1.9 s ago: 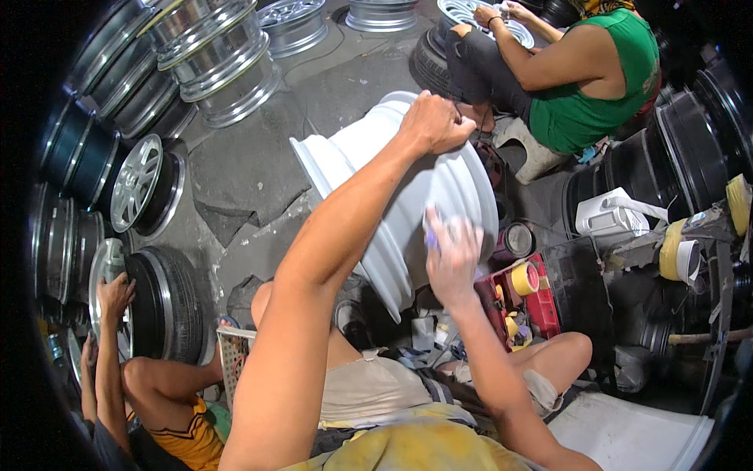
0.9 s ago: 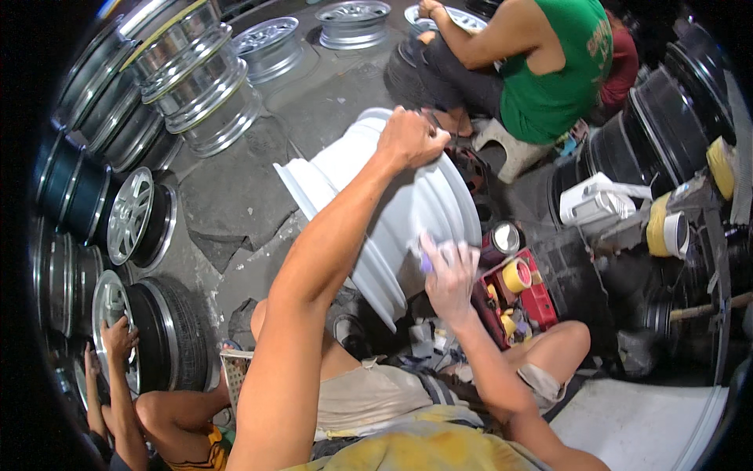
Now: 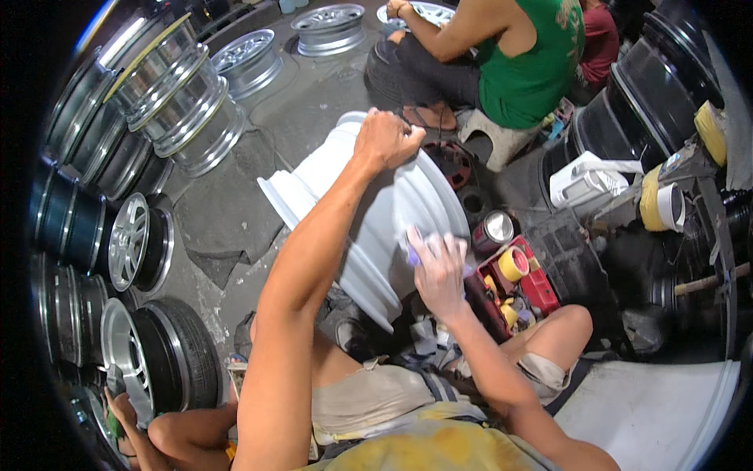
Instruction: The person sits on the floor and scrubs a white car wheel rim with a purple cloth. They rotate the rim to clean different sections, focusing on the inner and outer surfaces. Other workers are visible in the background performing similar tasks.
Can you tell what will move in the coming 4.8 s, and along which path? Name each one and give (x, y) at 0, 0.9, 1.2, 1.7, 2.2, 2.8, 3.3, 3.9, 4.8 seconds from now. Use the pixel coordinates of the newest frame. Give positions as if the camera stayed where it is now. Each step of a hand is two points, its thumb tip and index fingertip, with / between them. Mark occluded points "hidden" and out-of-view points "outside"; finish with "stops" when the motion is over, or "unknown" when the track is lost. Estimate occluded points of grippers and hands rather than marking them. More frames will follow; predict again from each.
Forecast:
purple sanding cloth: (411, 250) (401, 262) (406, 253) (411, 246) (404, 239) (398, 262) (402, 220) (423, 212) (430, 219)
right hand: (414, 250)/(408, 219) (412, 257)/(401, 229) (412, 253)/(402, 223) (416, 250)/(409, 221) (409, 248)/(403, 219) (411, 256)/(402, 229) (411, 234)/(401, 206) (438, 226)/(431, 196) (439, 227)/(432, 198)

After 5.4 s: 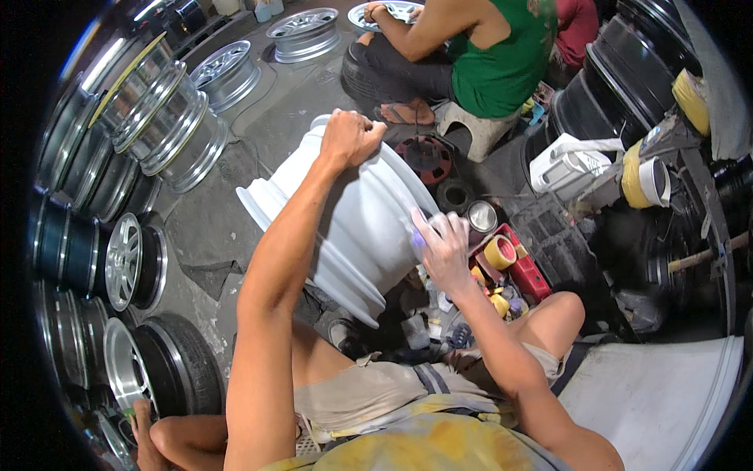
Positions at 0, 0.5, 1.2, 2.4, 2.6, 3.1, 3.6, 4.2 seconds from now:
purple sanding cloth: (418, 234) (449, 270) (441, 265) (454, 257) (453, 256) (441, 282) hidden hidden
left hand: (382, 124)/(366, 132) (368, 154)/(337, 124) (413, 308)/(407, 262) (400, 224)/(387, 182) (411, 238)/(401, 197) (415, 239)/(408, 206) (423, 282)/(422, 245) (393, 284)/(373, 231)
right hand: (423, 234)/(414, 207) (445, 277)/(442, 262) (437, 265)/(438, 265) (452, 261)/(453, 265) (451, 261)/(453, 265) (435, 286)/(442, 281) (422, 319)/(430, 305) (411, 290)/(409, 296)

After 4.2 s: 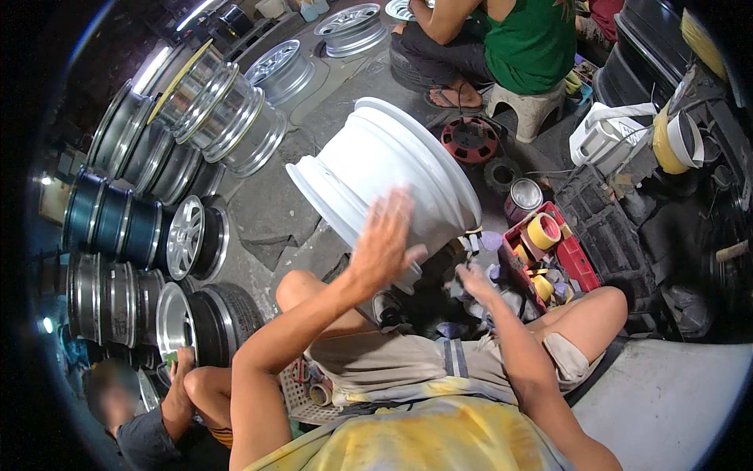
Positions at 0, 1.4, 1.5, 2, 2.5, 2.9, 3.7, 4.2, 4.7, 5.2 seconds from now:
white wheel rim: (386, 186) (384, 183) (379, 185) (375, 181) (370, 179) (386, 182) (374, 178) (374, 183) (365, 173) (379, 178)
gray sandpaper piece: (461, 278) (401, 168) (421, 196) (373, 198) (393, 177) (362, 107) (422, 162) (400, 115) (470, 203) (326, 150)
left hand: (426, 251)/(408, 199) (313, 168)/(321, 170) (309, 171)/(317, 172) (299, 165)/(314, 167) (296, 160)/(313, 165) (316, 164)/(328, 166) (304, 162)/(314, 168) (304, 168)/(320, 171) (334, 205)/(340, 220) (391, 261)/(396, 269)
right hand: (455, 266)/(454, 273) (403, 183)/(396, 163) (424, 212)/(415, 191) (373, 218)/(363, 200) (391, 192)/(381, 173) (363, 123)/(367, 117) (423, 177)/(412, 158) (392, 125)/(387, 112) (470, 209)/(473, 206) (327, 159)/(329, 153)

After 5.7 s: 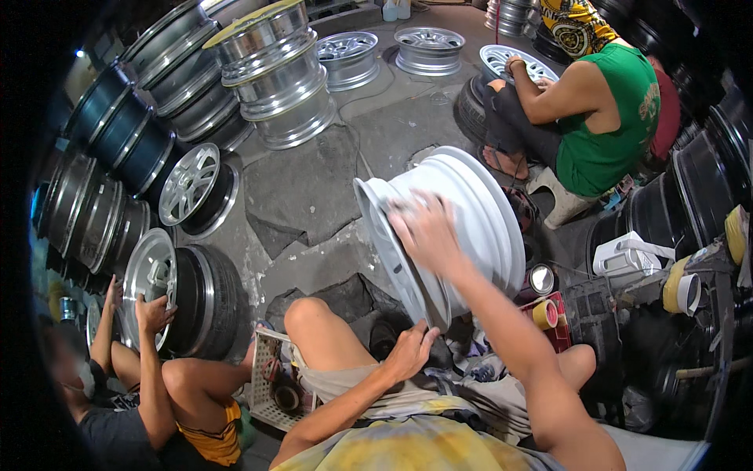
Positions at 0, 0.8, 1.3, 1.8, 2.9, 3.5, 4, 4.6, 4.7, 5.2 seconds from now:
white wheel rim: (441, 235) (445, 238) (429, 218) (432, 224) (423, 211) (425, 215) (434, 225) (430, 225) (428, 225) (437, 223)
gray sandpaper piece: (400, 208) (355, 177) (444, 291) (414, 196) (450, 252) (487, 235) hidden hidden hidden hidden
left hand: (436, 331)/(427, 331) (443, 341)/(438, 336) (399, 261)/(395, 284) (407, 288)/(400, 309) (389, 249)/(391, 269) (388, 252)/(391, 274) (390, 253)/(395, 281) (378, 239)/(384, 258) (374, 237)/(380, 262) (377, 224)/(383, 248)
right hand: (396, 221)/(395, 213) (360, 181)/(367, 184) (442, 296)/(438, 280) (412, 205)/(407, 193) (447, 263)/(443, 246) (478, 242)/(478, 223) (463, 324)/(467, 325) (447, 396)/(443, 392) (443, 394)/(439, 391) (437, 393)/(432, 388)

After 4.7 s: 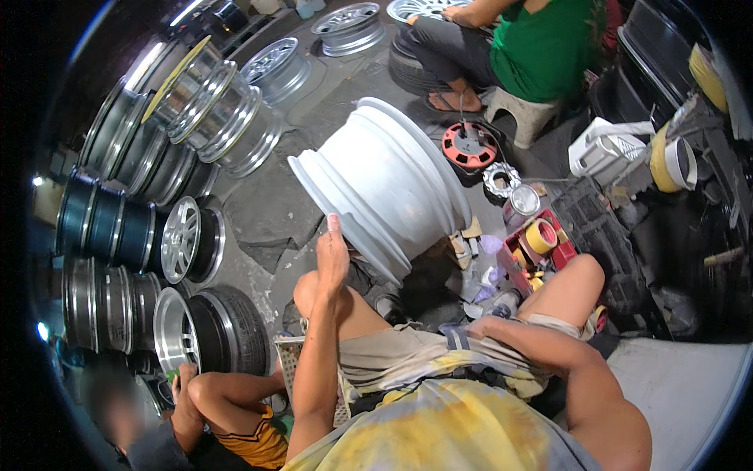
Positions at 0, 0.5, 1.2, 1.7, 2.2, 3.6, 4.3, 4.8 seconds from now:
white wheel rim: (380, 186) (385, 182) (377, 188) (384, 180) (383, 184) (394, 186) (396, 188) (388, 183)
purple sanding cloth: hidden hidden hidden hidden hidden (497, 241) (480, 267) (487, 248)
left hand: (330, 217)/(350, 238) (327, 204)/(348, 224) (322, 211)/(337, 235) (375, 172)/(359, 161) (421, 213)/(420, 210) (370, 186)/(373, 215) (347, 166)/(349, 197) (389, 199)/(381, 221)
right hand: (471, 347)/(468, 344) (464, 347)/(459, 344) (473, 313)/(474, 312) (465, 300)/(468, 300) (489, 286)/(492, 283) (513, 243)/(514, 250) (472, 271)/(477, 267) (495, 248)/(499, 242)

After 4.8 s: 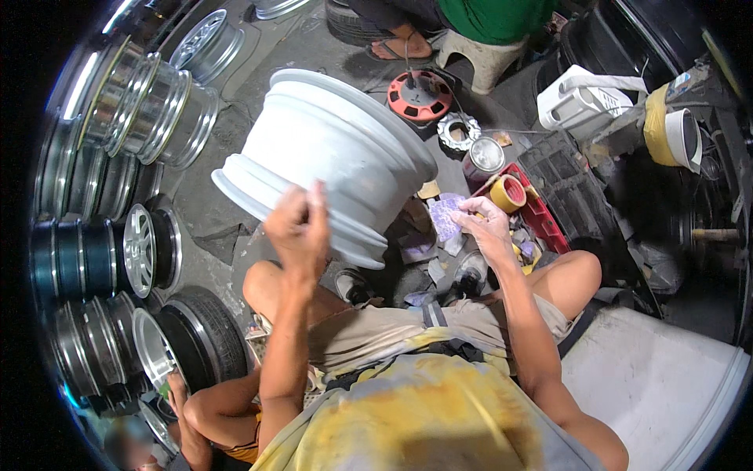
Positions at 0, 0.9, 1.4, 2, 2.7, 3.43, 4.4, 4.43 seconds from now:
purple sanding cloth: (446, 217) (430, 217) (455, 215) (435, 247) (433, 148) (408, 144) (433, 154) (430, 155)
left hand: (318, 186)/(314, 213) (407, 209)/(402, 232) (413, 211)/(417, 203) (419, 231)/(422, 231) (307, 58)/(302, 62) (348, 72)/(342, 79) (354, 74)/(346, 80) (354, 74)/(345, 80)
right hand: (455, 217)/(459, 208) (440, 217)/(442, 209) (464, 215)/(465, 216) (443, 235)/(415, 234) (428, 147)/(430, 132) (390, 145)/(402, 143) (418, 143)/(433, 148) (417, 143)/(430, 148)

